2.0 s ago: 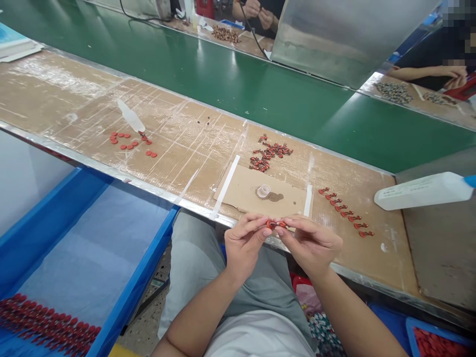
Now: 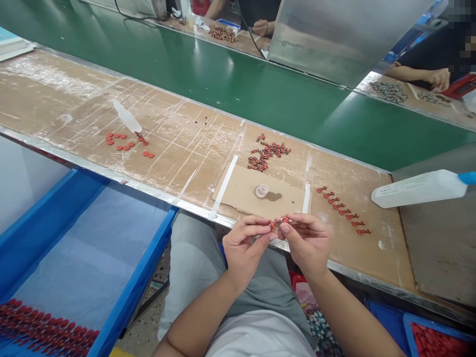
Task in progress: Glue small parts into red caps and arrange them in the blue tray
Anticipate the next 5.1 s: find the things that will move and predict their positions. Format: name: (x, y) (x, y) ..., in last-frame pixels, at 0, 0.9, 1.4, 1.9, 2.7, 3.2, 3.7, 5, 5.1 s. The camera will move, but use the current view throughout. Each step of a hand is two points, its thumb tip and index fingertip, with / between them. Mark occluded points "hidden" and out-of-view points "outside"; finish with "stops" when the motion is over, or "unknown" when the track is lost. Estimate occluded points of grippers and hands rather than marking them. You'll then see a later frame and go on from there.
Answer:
red cap with small metal part: (278, 224) (374, 246) (372, 241) (370, 241) (370, 241) (370, 241) (370, 241) hidden hidden
bunch of red cap assemblies: (333, 200) (333, 200) (333, 200) (333, 200) (333, 200) (333, 200) (337, 202) (330, 192) (328, 190)
right hand: (281, 227)/(286, 219) (378, 248)/(386, 245) (374, 243)/(381, 241) (385, 264)/(407, 260) (379, 262)/(389, 259) (353, 226)/(369, 211) (340, 214)/(338, 203) (325, 191)/(334, 193) (325, 189)/(333, 194)

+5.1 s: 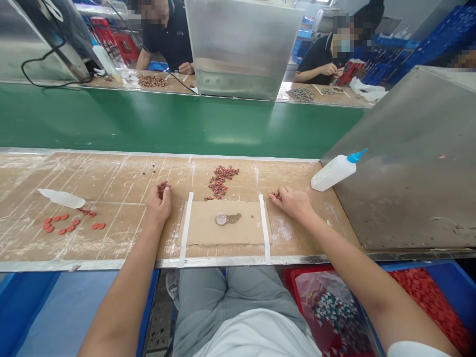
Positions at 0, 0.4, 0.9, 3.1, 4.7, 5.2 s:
bunch of red cap assemblies: (276, 195) (273, 193) hidden hidden outside outside
right hand: (272, 195)/(281, 196) (272, 193)/(279, 196) (272, 193)/(280, 196) (277, 190)/(286, 196) outside outside

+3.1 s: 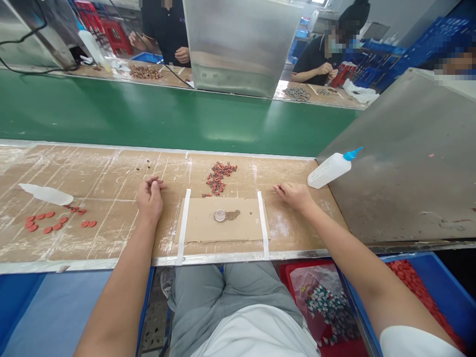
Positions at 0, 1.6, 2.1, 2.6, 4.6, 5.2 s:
red cap with small metal part: hidden hidden hidden hidden (60, 352) outside
right hand: (275, 187)/(283, 193) outside outside outside outside/(60, 349) outside

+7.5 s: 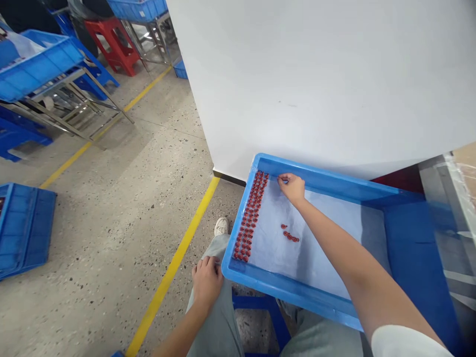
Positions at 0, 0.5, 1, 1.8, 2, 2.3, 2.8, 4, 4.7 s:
red cap with small metal part: hidden (287, 226) (262, 237) (257, 250) (255, 254) (253, 256) (251, 260) stops
red cap with small metal part: hidden hidden hidden hidden hidden hidden (282, 236) (255, 250) (252, 255)
right hand: (278, 180)/(278, 179) (283, 229)/(285, 229) (266, 239)/(262, 242) (261, 254)/(255, 252) (259, 260)/(253, 256) (256, 262)/(252, 258) (280, 241)/(280, 234) (258, 255)/(252, 251) (290, 240)/(289, 232)

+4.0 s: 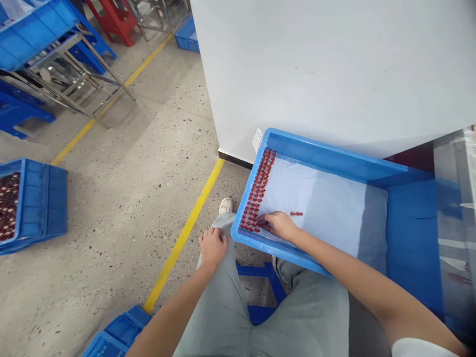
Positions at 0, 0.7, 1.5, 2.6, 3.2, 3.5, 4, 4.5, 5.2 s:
red cap with small metal part: (293, 213) (295, 213) (263, 218) (260, 222) stops
red cap with small metal part: (299, 213) (299, 213) (299, 213) (303, 213) (276, 212) (271, 213) (266, 215) stops
right hand: (264, 225)/(258, 222) (295, 213)/(294, 206) (267, 218)/(262, 219) (301, 218)/(303, 211) (279, 219)/(274, 211) (272, 216)/(270, 214) (267, 218)/(267, 216) (267, 217)/(267, 216) (267, 217)/(263, 213)

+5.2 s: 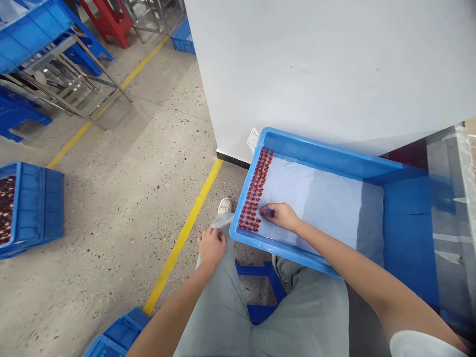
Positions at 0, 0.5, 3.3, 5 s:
red cap with small metal part: (263, 212) (261, 215) hidden (273, 230)

